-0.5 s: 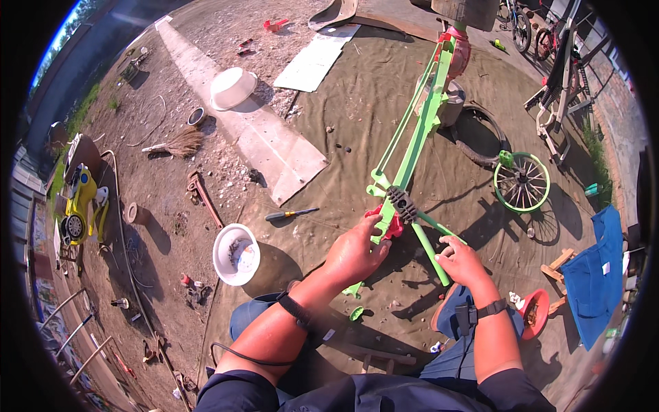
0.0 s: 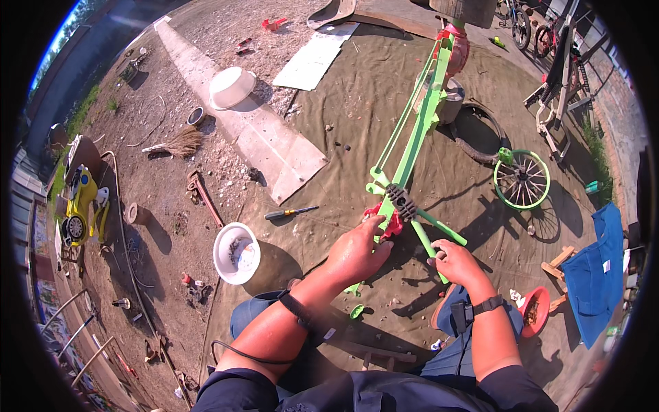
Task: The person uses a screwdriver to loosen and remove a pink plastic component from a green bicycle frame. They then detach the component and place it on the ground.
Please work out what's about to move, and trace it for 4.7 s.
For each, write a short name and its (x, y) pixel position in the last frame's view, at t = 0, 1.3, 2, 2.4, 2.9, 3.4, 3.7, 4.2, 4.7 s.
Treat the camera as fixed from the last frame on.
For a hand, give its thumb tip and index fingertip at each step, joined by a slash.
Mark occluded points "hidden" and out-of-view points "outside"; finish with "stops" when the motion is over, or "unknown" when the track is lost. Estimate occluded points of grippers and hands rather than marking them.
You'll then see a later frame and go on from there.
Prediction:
left hand: (389, 245)/(379, 217) (390, 249)/(385, 222) (392, 250)/(386, 224) (392, 250)/(386, 225) (392, 253)/(387, 227) (393, 254)/(388, 228) (393, 255)/(389, 228) (395, 263)/(389, 236) (392, 270)/(391, 243)

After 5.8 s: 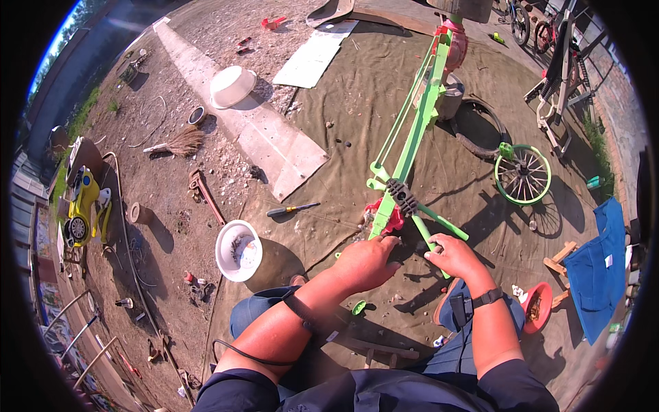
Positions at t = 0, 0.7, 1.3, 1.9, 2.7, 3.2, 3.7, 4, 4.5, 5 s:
right hand: (428, 257)/(431, 244) (424, 257)/(429, 243) (423, 257)/(428, 243) (424, 256)/(428, 243) (425, 256)/(429, 242) (426, 256)/(430, 243) (426, 255)/(430, 243) (427, 251)/(433, 237) (400, 212)/(415, 194) (398, 205)/(408, 196)

